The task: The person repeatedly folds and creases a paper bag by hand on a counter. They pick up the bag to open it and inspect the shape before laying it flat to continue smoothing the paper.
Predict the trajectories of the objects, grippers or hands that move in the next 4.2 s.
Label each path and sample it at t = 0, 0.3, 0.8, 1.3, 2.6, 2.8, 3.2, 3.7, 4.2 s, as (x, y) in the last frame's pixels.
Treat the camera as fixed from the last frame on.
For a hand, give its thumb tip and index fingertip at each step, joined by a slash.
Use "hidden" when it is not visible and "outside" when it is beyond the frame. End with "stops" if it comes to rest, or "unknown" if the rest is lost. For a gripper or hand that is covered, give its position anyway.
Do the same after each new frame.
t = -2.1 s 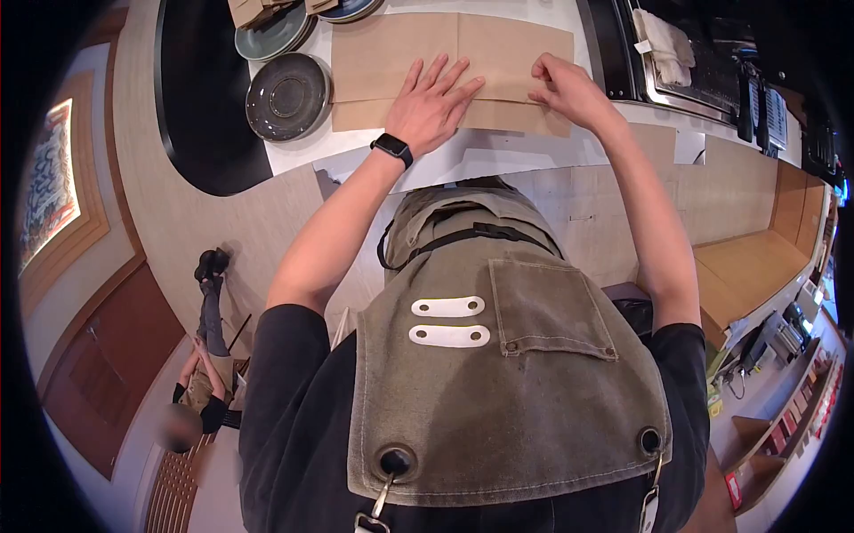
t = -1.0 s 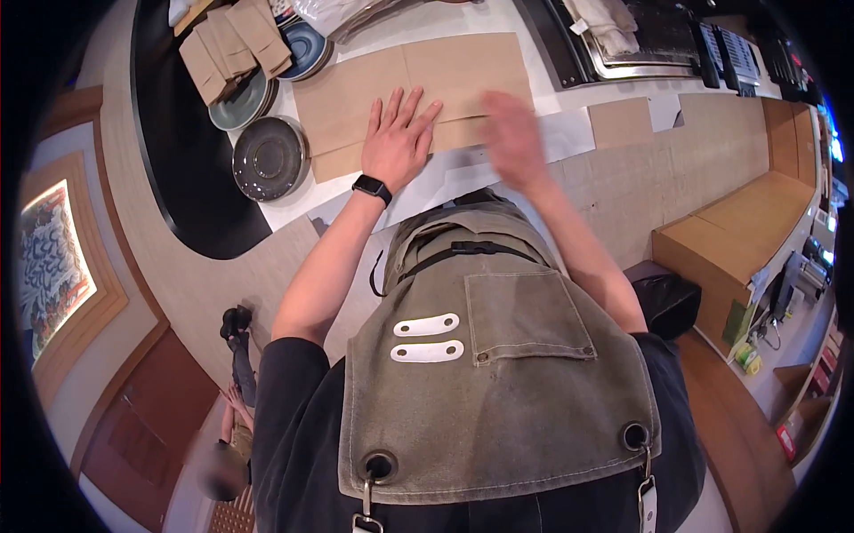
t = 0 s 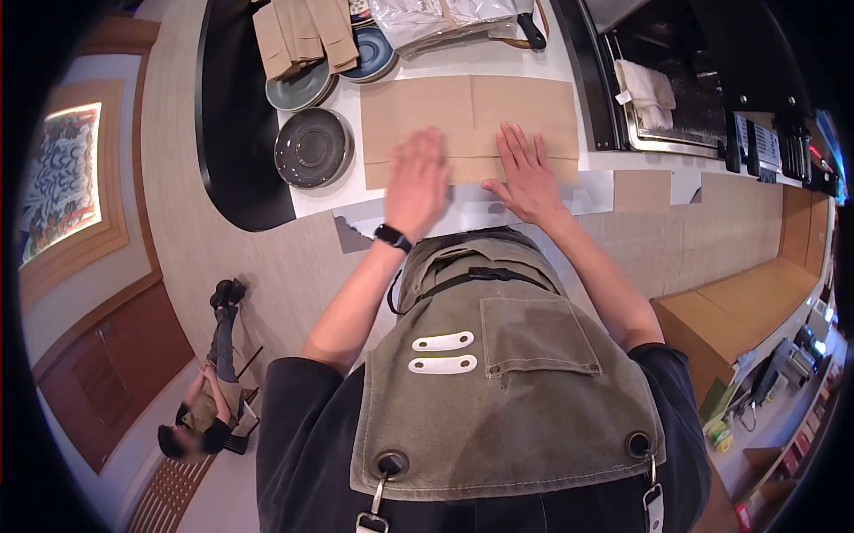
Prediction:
brown paper bag: (471, 129) (469, 127) (470, 128) (463, 147) (421, 75) (456, 16) outside (420, 77) (437, 112)
left hand: (451, 170)/(436, 132) (420, 170)/(402, 138) (405, 172)/(385, 143) (364, 207)/(382, 209) outside/(370, 2) outside outside (417, 182)/(425, 175) (410, 177)/(401, 160)
right hand: (483, 183)/(501, 131) (482, 179)/(499, 129) (535, 176)/(559, 133) (543, 184)/(561, 139) outside outside outside (506, 144)/(488, 136) (508, 174)/(503, 160)

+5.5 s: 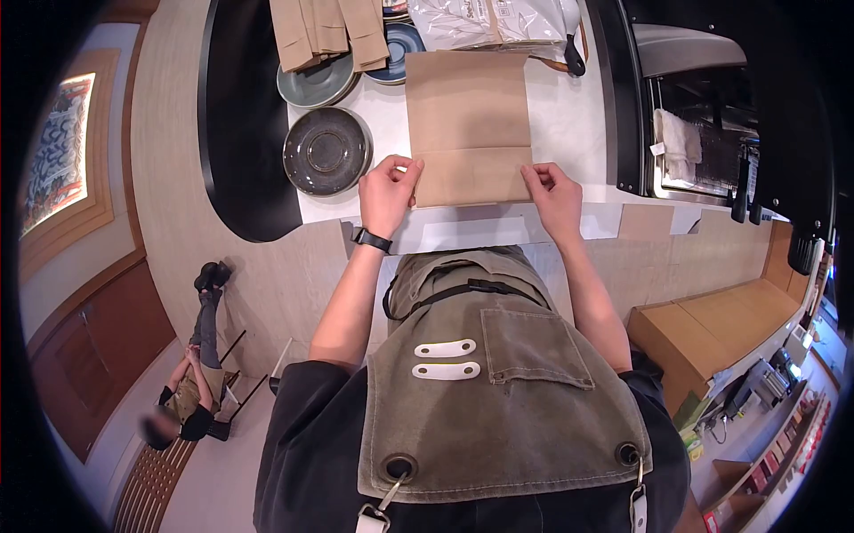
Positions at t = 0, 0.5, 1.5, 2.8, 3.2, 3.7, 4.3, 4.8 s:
left hand: (420, 163)/(415, 170) (421, 162)/(413, 171) (418, 164)/(410, 160) (455, 201)/(479, 170) (437, 223)/(444, 191) (447, 219)/(459, 189) (414, 229)/(419, 195) (455, 222)/(464, 192)
right hand: (525, 169)/(530, 173) (524, 169)/(531, 174) (522, 170)/(526, 161) (456, 232)/(467, 179) unknown

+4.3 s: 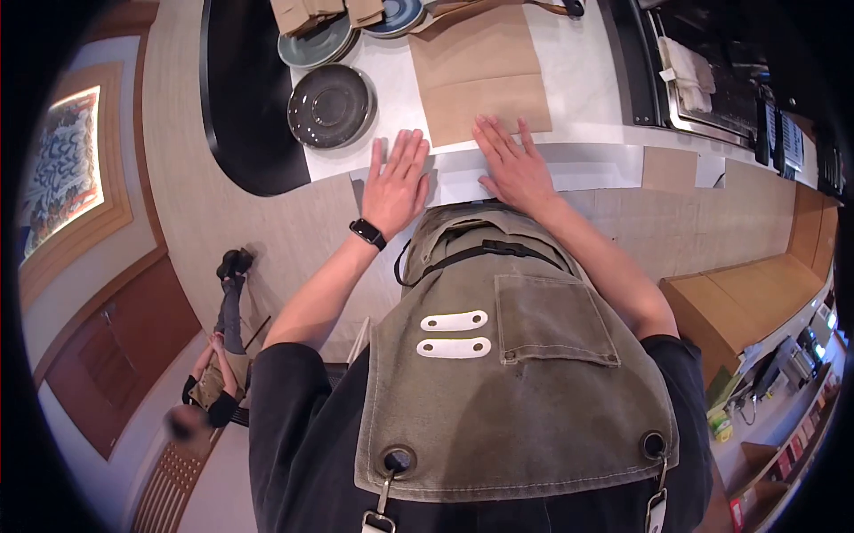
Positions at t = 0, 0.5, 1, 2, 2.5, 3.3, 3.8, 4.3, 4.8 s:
left hand: (424, 176)/(426, 138) (467, 166)/(472, 133) (465, 153)/(475, 132) (460, 102)/(455, 102) (459, 100)/(450, 101) stops
right hand: (485, 180)/(476, 129) (539, 163)/(549, 118) (514, 156)/(504, 132) (530, 105)/(536, 99) (534, 101)/(542, 100) (533, 99)/(544, 104) (534, 100)/(546, 104) (489, 128)/(499, 93) (464, 157)/(476, 102)

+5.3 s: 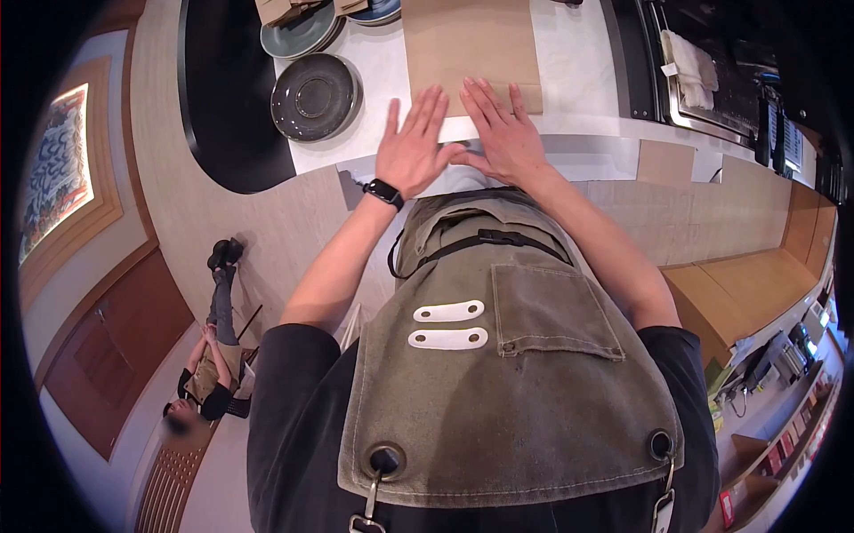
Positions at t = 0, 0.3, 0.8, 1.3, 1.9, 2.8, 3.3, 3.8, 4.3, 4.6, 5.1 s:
brown paper bag: (471, 52) (475, 48) (472, 51) (469, 48) (473, 48) (493, 81) (486, 93) (482, 75) stops
left hand: (460, 144)/(443, 92) (469, 141)/(454, 91) (468, 142)/(452, 92) (437, 145)/(423, 102) (459, 145)/(455, 108) (487, 54)/(499, 42) (447, 160)/(470, 126) (443, 88)/(437, 96) (427, 73)/(418, 78) (422, 74)/(415, 78) (420, 76)/(410, 84)
right hand: (456, 159)/(466, 93) (453, 161)/(463, 93) (497, 157)/(527, 93) (454, 161)/(465, 104) (526, 144)/(554, 99) (535, 150)/(532, 130) (540, 164)/(528, 145) (537, 100)/(540, 95) (529, 83)/(536, 85) (535, 78)/(538, 82) (536, 76)/(540, 82)

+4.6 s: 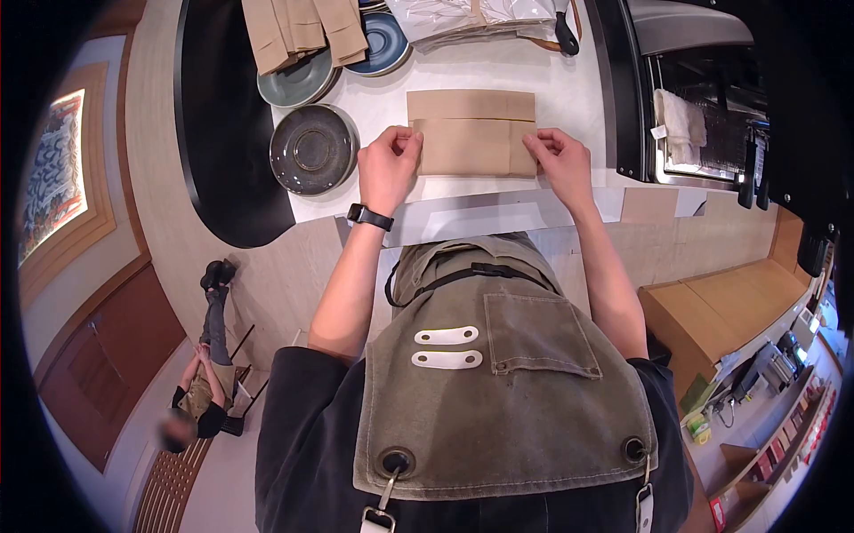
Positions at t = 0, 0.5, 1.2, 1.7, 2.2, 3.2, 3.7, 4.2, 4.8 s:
left hand: (419, 134)/(411, 135) (416, 134)/(406, 139) (415, 136)/(403, 129) (427, 133)/(447, 118) (427, 132)/(448, 117) (428, 131)/(448, 117) (457, 202)/(444, 149) (464, 198)/(471, 169) (425, 168)/(410, 158)
right hand: (527, 137)/(530, 138) (528, 134)/(532, 137) (529, 134)/(533, 139) (529, 135)/(535, 141) (531, 133)/(535, 140) (461, 192)/(491, 124) (459, 200)/(489, 124) (461, 205)/(490, 124) unknown

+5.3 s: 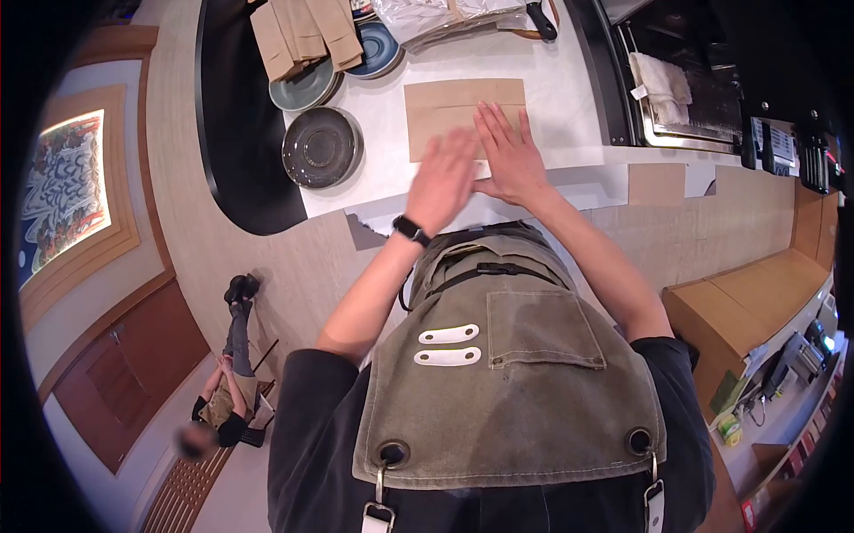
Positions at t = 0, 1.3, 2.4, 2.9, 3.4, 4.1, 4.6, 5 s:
brown paper bag: (466, 120) (466, 118) (466, 119) (466, 121) (466, 121) (454, 147) (456, 140) (457, 135)
left hand: (477, 168)/(477, 140) (469, 172)/(438, 118) (441, 194)/(432, 156) (473, 182)/(482, 148) (471, 179)/(480, 150) (452, 194)/(468, 172) (456, 176)/(457, 168) (443, 146)/(437, 143)
right hand: (466, 189)/(480, 114) (464, 189)/(479, 112) (465, 191)/(479, 113) (467, 186)/(479, 114) (474, 200)/(490, 150) (485, 193)/(479, 172) (479, 181)/(479, 167) (480, 149)/(488, 146)

